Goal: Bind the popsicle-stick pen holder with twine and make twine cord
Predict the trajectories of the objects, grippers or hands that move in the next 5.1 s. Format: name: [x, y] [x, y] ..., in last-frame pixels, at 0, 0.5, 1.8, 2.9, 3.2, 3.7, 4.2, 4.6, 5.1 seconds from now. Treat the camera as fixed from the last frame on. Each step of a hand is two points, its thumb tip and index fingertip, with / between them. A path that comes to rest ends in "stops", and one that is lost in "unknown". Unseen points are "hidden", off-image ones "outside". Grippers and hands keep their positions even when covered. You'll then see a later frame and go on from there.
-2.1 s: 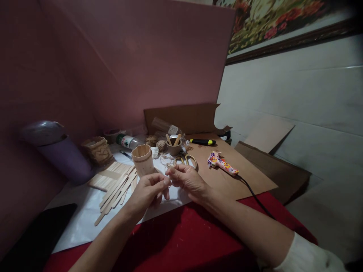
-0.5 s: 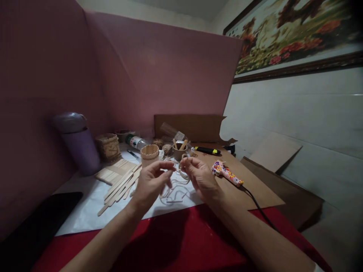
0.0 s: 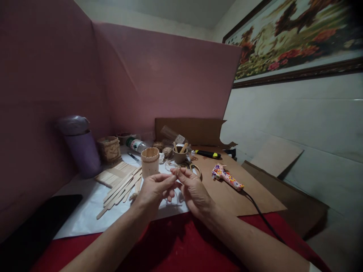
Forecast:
length of jute twine: [176, 180] [169, 189] [173, 184] [172, 185] stops
left hand: [179, 177]/[176, 181] [175, 175]/[173, 181] [175, 182]/[176, 186] [173, 182]/[176, 185] [173, 183]/[176, 184] [180, 183]/[175, 187] [171, 185]/[171, 187] [174, 184]/[173, 184] [175, 183]/[175, 182]
right hand: [177, 170]/[174, 172] [179, 173]/[180, 175] [176, 177]/[171, 175] [173, 175]/[169, 178] [176, 176]/[170, 175] [173, 179]/[170, 176] [174, 187]/[167, 186] [176, 186]/[173, 188] [175, 183]/[176, 184]

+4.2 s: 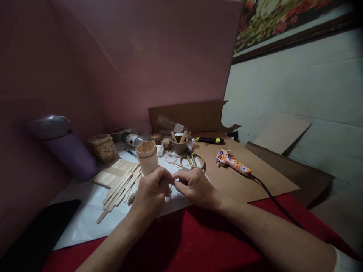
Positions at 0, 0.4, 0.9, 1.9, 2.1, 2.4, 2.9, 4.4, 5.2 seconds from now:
length of jute twine: [171, 184] [172, 184] [172, 183] [171, 181] [172, 182] [172, 181] [173, 179] [171, 185] [170, 176]
left hand: [171, 180]/[172, 182] [174, 179]/[173, 179] [174, 178]/[175, 177] [173, 174]/[171, 176] [175, 175]/[172, 177] [174, 175]/[171, 177] [175, 175]/[172, 178] [172, 173]/[172, 179] [170, 171]/[166, 181]
right hand: [175, 182]/[167, 181] [177, 180]/[174, 182] [174, 178]/[176, 178] [173, 177]/[174, 177] [175, 178]/[175, 179] [174, 176]/[176, 179] [177, 172]/[179, 176] [175, 178]/[173, 177] [184, 163]/[184, 164]

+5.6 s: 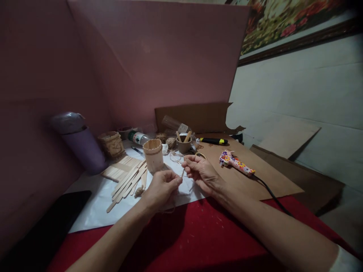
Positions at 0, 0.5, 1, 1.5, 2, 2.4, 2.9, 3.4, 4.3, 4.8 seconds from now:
length of jute twine: [183, 175] [182, 176] [165, 200] [163, 200] [162, 201] [163, 202] [164, 201] [164, 203] [166, 205] [166, 205]
popsicle-stick pen holder: [153, 155] [153, 155] [153, 154] [166, 161] [165, 162] [164, 164] [164, 163] [162, 162] [163, 158] [164, 155]
left hand: [184, 177]/[179, 184] [184, 178]/[181, 186] [163, 161]/[146, 148] [170, 157]/[172, 158] [169, 157]/[169, 159] [170, 157]/[166, 161] [169, 157]/[166, 161] [167, 159]/[159, 151] [166, 168]/[154, 146] [161, 165]/[154, 144]
right hand: [184, 161]/[186, 159] [186, 157]/[189, 162] [183, 160]/[187, 166] [183, 159]/[186, 168] [183, 159]/[187, 166] [184, 160]/[187, 166] [184, 159]/[187, 165] [183, 160]/[187, 166] stops

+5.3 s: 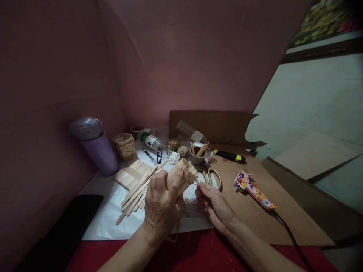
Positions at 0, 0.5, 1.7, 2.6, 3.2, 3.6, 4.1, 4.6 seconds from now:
length of jute twine: [177, 230] [177, 227] [176, 227] [175, 226] [178, 218] stops
popsicle-stick pen holder: [181, 177] [179, 182] [173, 185] [175, 184] [157, 167] [170, 160] stops
left hand: [175, 188]/[181, 167] [183, 189]/[170, 161] [166, 172]/[179, 171] [171, 176]/[173, 166] [159, 164]/[146, 154] [174, 152]/[163, 149] [177, 159]/[166, 144] [174, 165]/[168, 155]

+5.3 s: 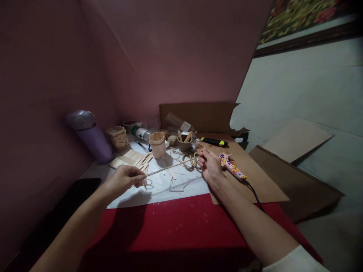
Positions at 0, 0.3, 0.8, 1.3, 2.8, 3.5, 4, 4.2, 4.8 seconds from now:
length of jute twine: [159, 172] [165, 185] [179, 176] [177, 177] [152, 182] [168, 180] [162, 178] [161, 178] [158, 178]
gold-handled scissors: [192, 159] [192, 159] [192, 159] [192, 159] [192, 159] [192, 159] [188, 159] [193, 156] [210, 165]
left hand: [150, 178]/[147, 180] [146, 177]/[142, 175] [185, 170]/[184, 165] [177, 167]/[175, 170] [137, 160]/[135, 162] [172, 171]/[167, 178] [165, 167]/[161, 174] [164, 166]/[161, 172] [158, 164]/[158, 167]
right hand: [202, 145]/[204, 151] [196, 148]/[197, 154] [181, 162]/[181, 168] [184, 156]/[178, 161] [177, 176]/[177, 183] [192, 155]/[189, 160] [190, 162]/[189, 155] [194, 160]/[194, 155] [204, 178]/[205, 167]

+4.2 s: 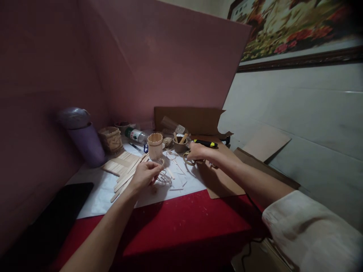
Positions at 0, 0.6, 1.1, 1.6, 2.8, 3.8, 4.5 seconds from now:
gold-handled scissors: [190, 156] [212, 164] [201, 191] [195, 186] [194, 186] [206, 167] [194, 164]
left hand: [167, 165]/[163, 171] [161, 163]/[160, 167] [160, 161]/[162, 164] [167, 166]/[166, 171] [169, 168]/[166, 173] [167, 165]/[164, 170] [165, 164]/[162, 168]
right hand: [191, 160]/[191, 156] [204, 174]/[204, 165] [191, 185]/[197, 197] [188, 189]/[190, 192] [184, 193]/[189, 191] [198, 170]/[202, 175] [198, 163]/[199, 165]

